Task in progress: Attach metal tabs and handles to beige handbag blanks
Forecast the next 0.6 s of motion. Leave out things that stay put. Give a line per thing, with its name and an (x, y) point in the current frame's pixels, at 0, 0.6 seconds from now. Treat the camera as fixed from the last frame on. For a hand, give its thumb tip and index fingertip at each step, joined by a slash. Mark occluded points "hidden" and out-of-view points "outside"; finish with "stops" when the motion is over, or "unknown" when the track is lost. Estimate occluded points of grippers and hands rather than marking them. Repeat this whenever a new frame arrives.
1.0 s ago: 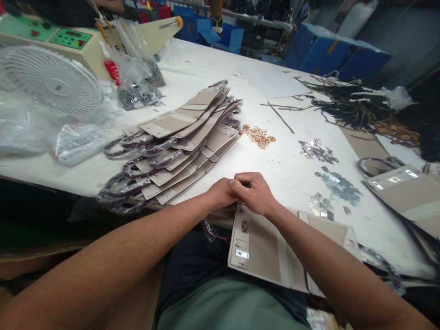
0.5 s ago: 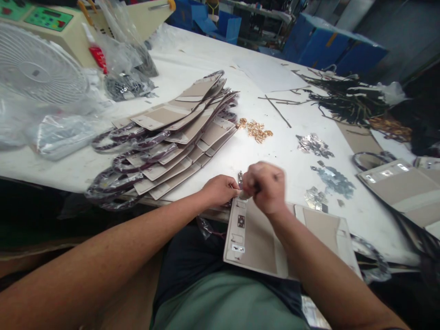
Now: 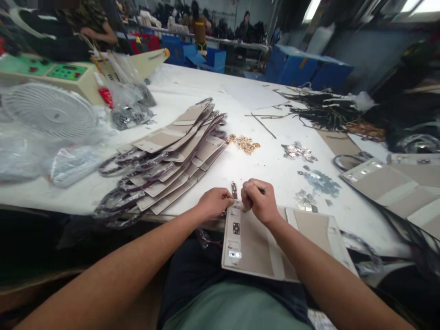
beige handbag blank with handles: (283, 244) (332, 266)
left hand: (232, 203)/(232, 205) (256, 198)/(247, 193)
right hand: (242, 181)/(248, 200) (304, 293)/(285, 267)

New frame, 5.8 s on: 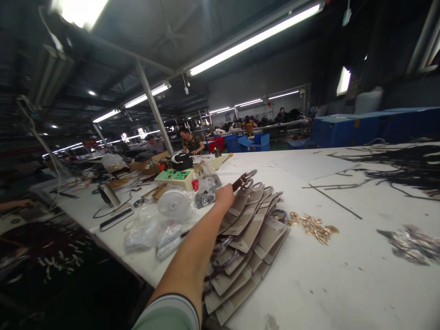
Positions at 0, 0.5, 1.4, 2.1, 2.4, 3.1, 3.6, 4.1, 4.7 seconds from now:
beige and burgundy handbag blank with handles: (232, 189) (191, 196) hidden outside outside outside outside outside outside
left hand: (236, 194)/(230, 190) (180, 208)/(189, 189) outside outside outside outside outside/(315, 328) outside outside

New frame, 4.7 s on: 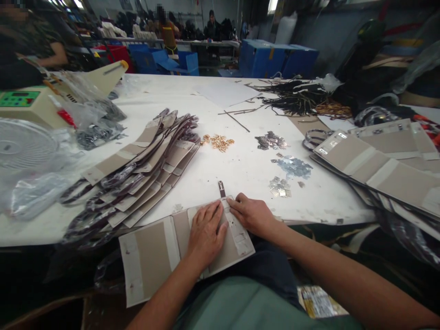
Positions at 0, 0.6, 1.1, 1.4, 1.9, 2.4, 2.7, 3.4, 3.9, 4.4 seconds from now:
dark slotted metal plate: hidden hidden hidden (272, 187) (270, 187) (232, 226) stops
left hand: (224, 223)/(225, 204) (222, 222)/(222, 204) (223, 223)/(223, 205) (223, 224)/(223, 206) (224, 225)/(224, 207) (225, 226)/(224, 207) (225, 226)/(223, 207) (225, 226)/(224, 207) (231, 230)/(223, 207) (230, 228)/(224, 205)
right hand: (233, 209)/(227, 200) (272, 187)/(270, 184) (276, 191)/(273, 187) (276, 192)/(271, 188) (271, 187)/(271, 188) (237, 227)/(238, 227) (235, 223)/(237, 225) (234, 221)/(235, 223) stops

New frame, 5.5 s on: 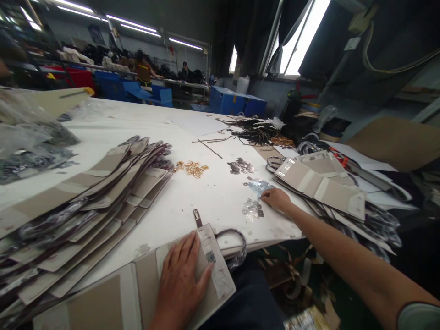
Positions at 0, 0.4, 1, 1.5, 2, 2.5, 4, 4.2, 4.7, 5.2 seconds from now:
beige and burgundy handbag blank with handles: (144, 293) (144, 301) (145, 322) (143, 321) (146, 318) (149, 310) stops
small metal hand tool: hidden (289, 213) hidden hidden (221, 229) (215, 228) (194, 234) (198, 233) (204, 232) (219, 253)
shiny silver metal tab: hidden (262, 196) (201, 236) (202, 235) (206, 239) stops
left hand: (205, 262)/(200, 236) (205, 264)/(199, 238) (209, 271)/(198, 240) (209, 272)/(199, 240) (209, 270)/(199, 238) (210, 269)/(200, 237) stops
right hand: (263, 199)/(262, 199) (264, 200)/(264, 201) (204, 239)/(199, 242) (205, 238)/(203, 238) (211, 207)/(217, 219) (224, 194)/(229, 209) (173, 236)/(189, 250) (182, 229)/(197, 244) (195, 217)/(206, 232) (225, 223)/(234, 239)

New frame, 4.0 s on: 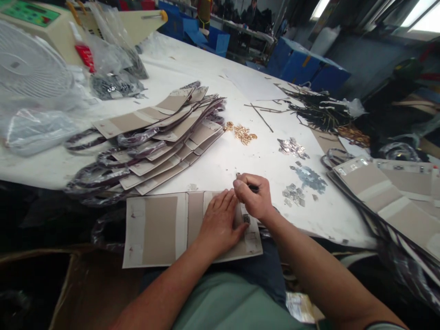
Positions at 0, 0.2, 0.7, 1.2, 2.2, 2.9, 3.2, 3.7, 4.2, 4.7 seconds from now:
small metal hand tool: (252, 189) (255, 189) (262, 191) (269, 215) (258, 203) (240, 221) (258, 225) (261, 224) (270, 222) (286, 282)
left hand: (248, 226)/(240, 198) (246, 225)/(239, 195) (246, 225)/(239, 196) (247, 223)/(241, 194) (243, 223)/(242, 200) (240, 220)/(241, 201) (246, 228)/(239, 198) (248, 226)/(240, 197) (248, 225)/(242, 196) (246, 223)/(243, 195)
right hand: (233, 183)/(243, 200) (241, 180)/(250, 198) (259, 174)/(262, 192) (285, 192)/(286, 209) (238, 197)/(250, 214) (223, 223)/(237, 233) (267, 201)/(273, 222) (266, 205)/(268, 225) (273, 199)/(275, 218) (271, 242)/(268, 255)

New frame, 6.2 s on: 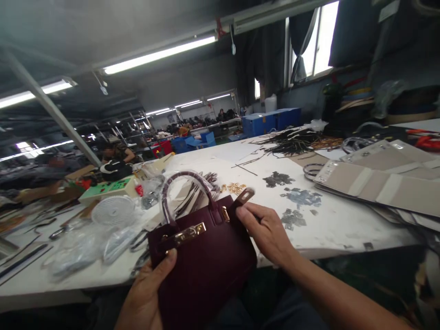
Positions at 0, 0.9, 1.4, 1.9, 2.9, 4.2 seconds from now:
beige and burgundy handbag blank with handles: (205, 266) (229, 250) (223, 244) (247, 250) (275, 249) (270, 252)
small metal hand tool: hidden hidden (238, 232) (251, 186) (238, 231) (226, 234)
dark slotted metal plate: hidden hidden hidden (222, 225) (239, 255) (239, 258)
shiny silver metal tab: hidden hidden hidden (218, 258) (245, 280) (246, 281)
left hand: (178, 251)/(180, 233) (198, 228)/(205, 220) (200, 255)/(213, 216) (188, 245)/(209, 214) (238, 259)/(243, 262) (238, 258)/(243, 262)
right hand: (235, 209)/(236, 224) (256, 204)/(258, 218) (220, 234)/(217, 207) (242, 205)/(233, 186) (236, 211)/(243, 225) (215, 234)/(226, 245)

